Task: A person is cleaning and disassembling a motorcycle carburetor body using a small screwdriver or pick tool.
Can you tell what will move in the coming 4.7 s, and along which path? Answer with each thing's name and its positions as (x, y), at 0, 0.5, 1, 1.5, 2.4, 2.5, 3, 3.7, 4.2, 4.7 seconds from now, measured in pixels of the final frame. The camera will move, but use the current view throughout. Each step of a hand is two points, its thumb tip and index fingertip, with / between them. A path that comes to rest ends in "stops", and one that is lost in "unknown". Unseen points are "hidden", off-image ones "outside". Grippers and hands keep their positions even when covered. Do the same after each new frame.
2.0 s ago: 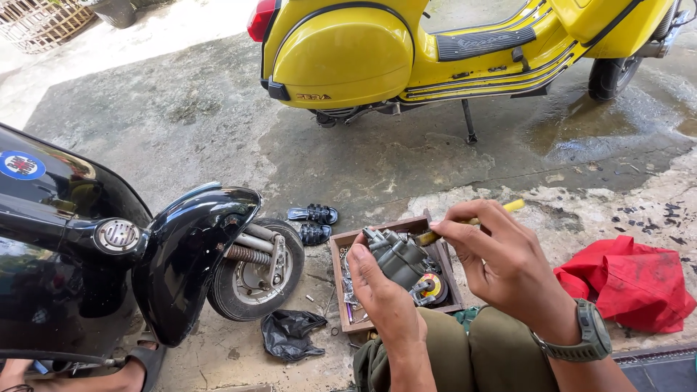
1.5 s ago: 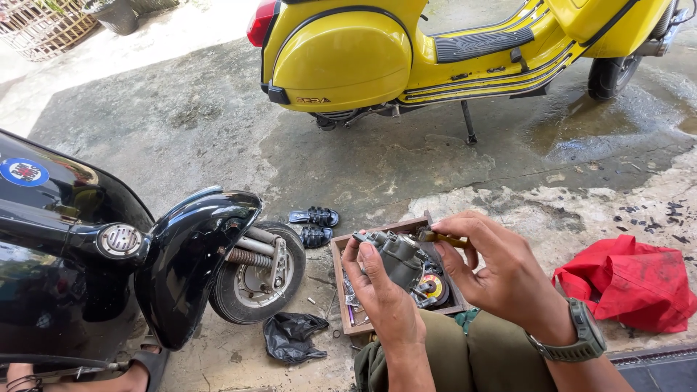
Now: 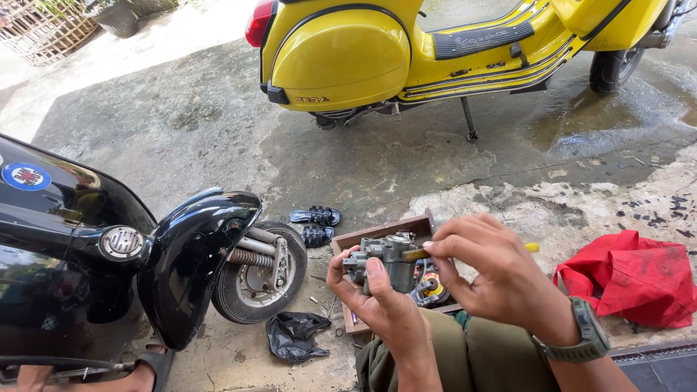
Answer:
small yellow-handled wire brush: (416, 255) (407, 257) (408, 256) (405, 258) (410, 262) (404, 271) (416, 257) (408, 264) (408, 266) (420, 252)
left hand: (369, 266)/(351, 256) (373, 268)/(351, 260) (375, 273)/(347, 263) (358, 271)/(352, 245) (347, 271)/(354, 250) (351, 269)/(365, 251) (344, 267)/(367, 245) (359, 270)/(363, 251) (369, 272)/(364, 256) (359, 273)/(357, 258)
right hand: (435, 256)/(435, 259) (426, 266)/(422, 263) (429, 266)/(424, 261) (430, 257)/(419, 258) (434, 260)/(422, 261) (426, 268)/(415, 269) (433, 256)/(431, 258) (432, 263)/(424, 262) (431, 267)/(423, 265) (437, 254)/(435, 252)

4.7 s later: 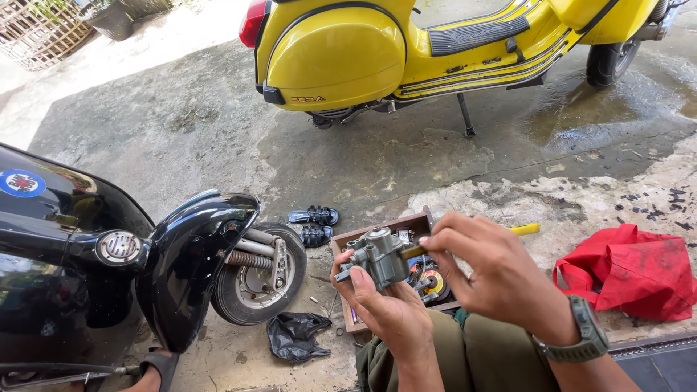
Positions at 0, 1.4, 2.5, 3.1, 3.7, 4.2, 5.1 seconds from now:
gray metal carburetor: (380, 258) (388, 245) (391, 245) stops
left hand: (354, 273)/(352, 258) (359, 257)/(357, 233) (358, 256)/(385, 230) (359, 256)/(386, 224) (360, 255)/(396, 230) (360, 254)/(398, 223) (358, 254)/(401, 224)
right hand: (431, 253)/(429, 251) (434, 248)/(426, 246) (434, 252)/(422, 247) (433, 254)/(430, 249) (434, 257)/(434, 258) (435, 252)/(435, 249) (429, 263)/(431, 265)

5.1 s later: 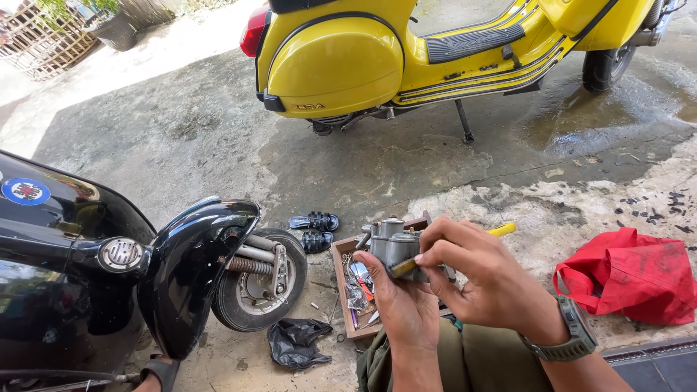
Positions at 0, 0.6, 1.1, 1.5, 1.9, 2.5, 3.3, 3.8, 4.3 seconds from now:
small yellow-handled wire brush: (405, 267) (408, 259) (408, 261) (412, 252) (411, 257) (413, 251) (408, 259) stops
right hand: (425, 266)/(427, 268) (427, 259)/(427, 259) (428, 262)/(428, 262) (431, 257)/(431, 255) (428, 259)/(428, 259) (430, 254)/(430, 254) (426, 260)/(426, 259) (428, 263)/(429, 267) (428, 263)/(429, 265)

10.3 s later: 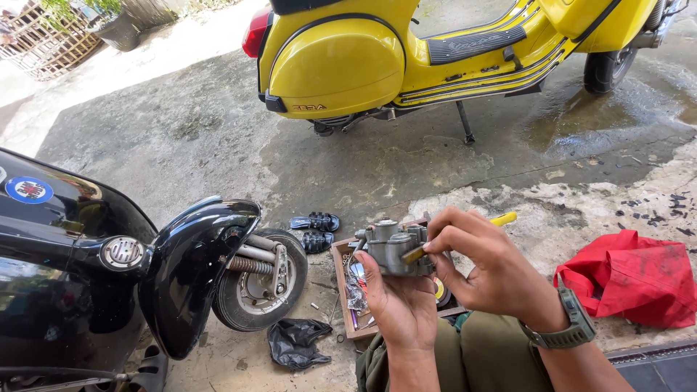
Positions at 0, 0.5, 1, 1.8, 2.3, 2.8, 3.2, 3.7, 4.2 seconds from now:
small yellow-handled wire brush: (415, 255) (406, 270) (405, 274) (412, 263) (413, 262) (405, 276) (414, 260) (411, 269) (406, 277)
right hand: (431, 254)/(433, 255) (421, 268)/(422, 269) (422, 269)/(423, 272) (427, 262)/(427, 263) (428, 259)/(430, 262) (421, 272)/(421, 274) (430, 257)/(431, 259) (425, 265)/(427, 268) (423, 271)/(423, 275)

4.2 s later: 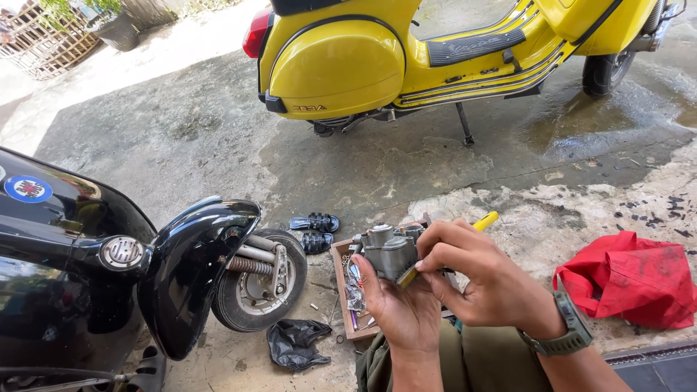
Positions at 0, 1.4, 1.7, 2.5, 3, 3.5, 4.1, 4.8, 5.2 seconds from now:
small yellow-handled wire brush: (408, 277) (408, 278) (409, 277) (408, 277) (415, 267) (418, 263) (414, 270) (416, 263) (407, 279)
left hand: (353, 259)/(393, 229) (354, 261)/(390, 233) (352, 262)/(387, 232) stops
right hand: (426, 271)/(425, 274) (426, 273)/(426, 278) (428, 268)/(429, 273) (427, 270)/(426, 275) (430, 264)/(430, 266) (433, 259)/(436, 263) (428, 266)/(429, 269) (432, 259)/(433, 262) (424, 274)/(427, 278)

